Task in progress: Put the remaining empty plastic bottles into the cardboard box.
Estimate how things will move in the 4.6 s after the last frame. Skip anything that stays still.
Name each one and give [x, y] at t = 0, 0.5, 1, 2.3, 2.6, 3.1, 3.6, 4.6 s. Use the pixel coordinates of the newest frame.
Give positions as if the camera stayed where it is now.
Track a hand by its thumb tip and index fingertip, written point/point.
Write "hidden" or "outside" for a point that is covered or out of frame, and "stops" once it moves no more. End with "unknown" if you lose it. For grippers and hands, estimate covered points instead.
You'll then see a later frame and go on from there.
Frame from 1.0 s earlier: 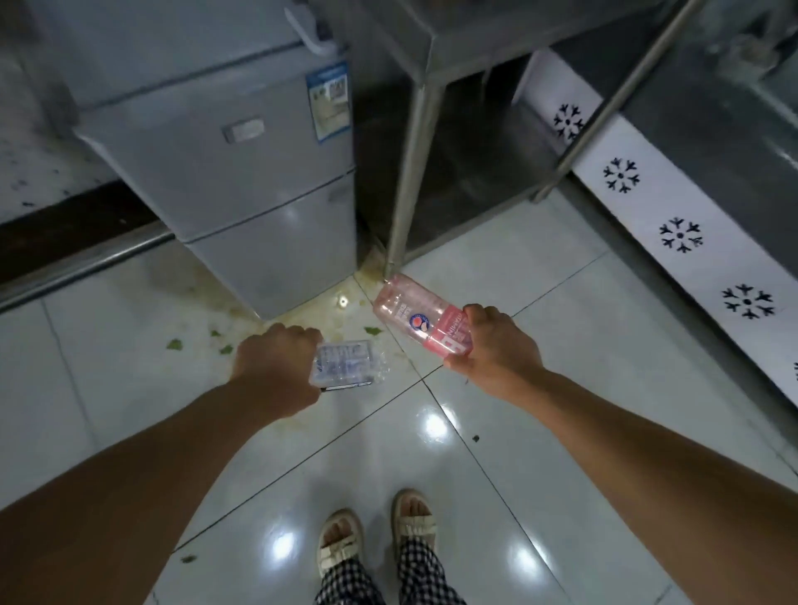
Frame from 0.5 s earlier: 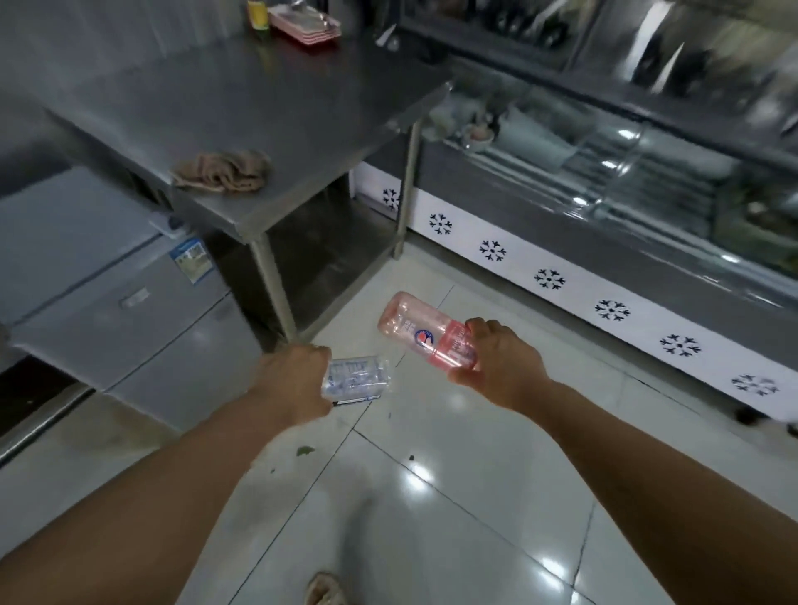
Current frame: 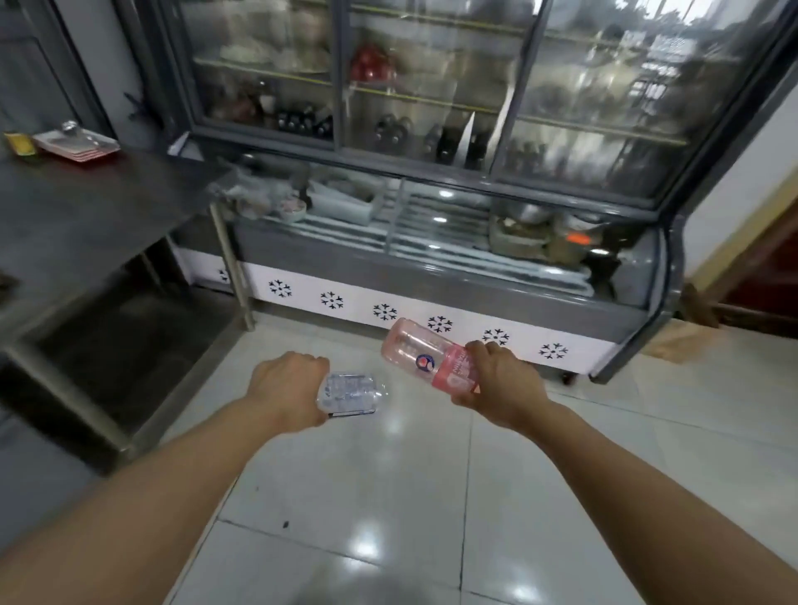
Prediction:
clear plastic bottle with blue label: [348, 394] [638, 382] outside outside outside outside outside outside
pink plastic bottle: [433, 358] [767, 376] outside outside outside outside outside outside
left hand: [324, 409]/[321, 376] [607, 386]/[606, 356] outside outside outside outside outside outside
right hand: [448, 391]/[465, 345] [780, 420]/outside outside outside outside outside outside outside

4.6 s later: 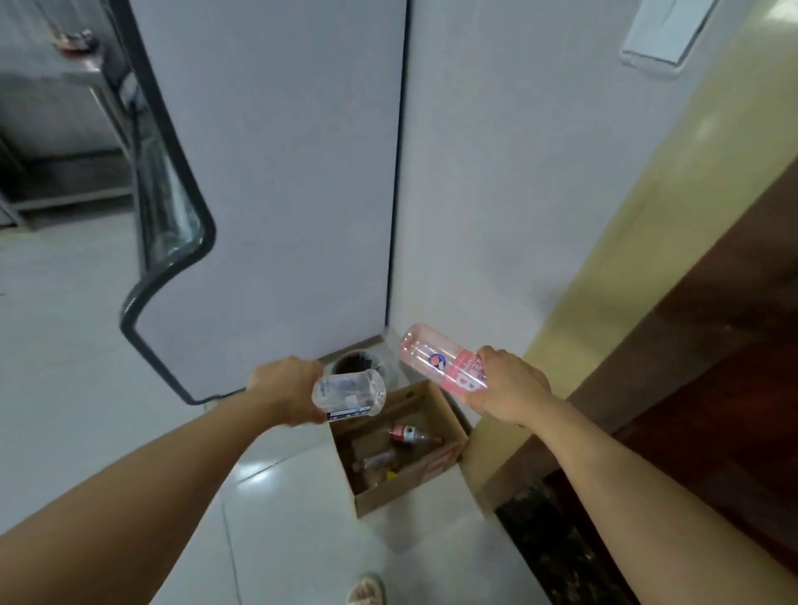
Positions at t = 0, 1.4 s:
clear plastic bottle with blue label: [347, 393] [381, 439]
pink plastic bottle: [445, 361] [402, 414]
left hand: [328, 411]/[321, 376] [377, 447]/[366, 433]
right hand: [457, 395]/[474, 362] [410, 425]/[413, 407]

